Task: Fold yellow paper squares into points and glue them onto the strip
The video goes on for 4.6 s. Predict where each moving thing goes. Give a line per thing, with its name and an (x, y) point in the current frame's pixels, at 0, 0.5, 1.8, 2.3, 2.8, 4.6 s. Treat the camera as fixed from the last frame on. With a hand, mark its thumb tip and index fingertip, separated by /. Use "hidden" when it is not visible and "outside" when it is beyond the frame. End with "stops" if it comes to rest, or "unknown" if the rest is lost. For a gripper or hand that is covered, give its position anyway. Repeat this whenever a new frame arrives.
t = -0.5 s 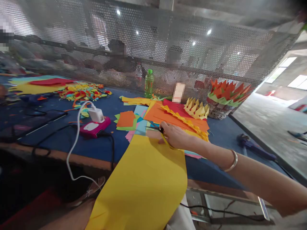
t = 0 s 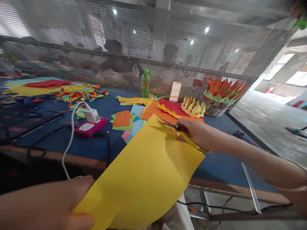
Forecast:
large yellow paper sheet: (146, 176) (191, 162) (193, 153) (194, 155) (191, 156) (194, 161)
scissors with red and yellow handles: (178, 128) (235, 131) (174, 174) (177, 170) (184, 174) (181, 175)
small yellow paper squares: hidden (155, 150) (153, 149) (153, 146) (154, 143) (157, 154)
right hand: (177, 138)/(176, 132) (226, 139)/(233, 136) (182, 175)/(174, 174) (181, 170)/(173, 167) (186, 175)/(179, 197) (181, 176)/(179, 197)

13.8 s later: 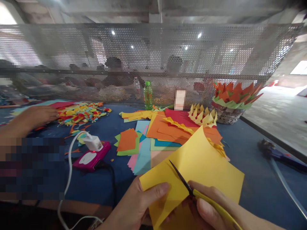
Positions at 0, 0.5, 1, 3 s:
large yellow paper sheet: (201, 171) (200, 172) (198, 173) (196, 195)
scissors with red and yellow handles: (191, 191) (191, 191) (192, 190) (239, 157)
small yellow paper squares: (163, 190) (164, 191) (164, 191) (159, 199)
left hand: (172, 183)/(174, 179) (173, 184)/(176, 174) (173, 184)/(176, 175) (169, 192)/(173, 191)
right hand: (199, 204)/(187, 213) (194, 203)/(189, 209) (191, 213)/(192, 212) (242, 169)/(239, 160)

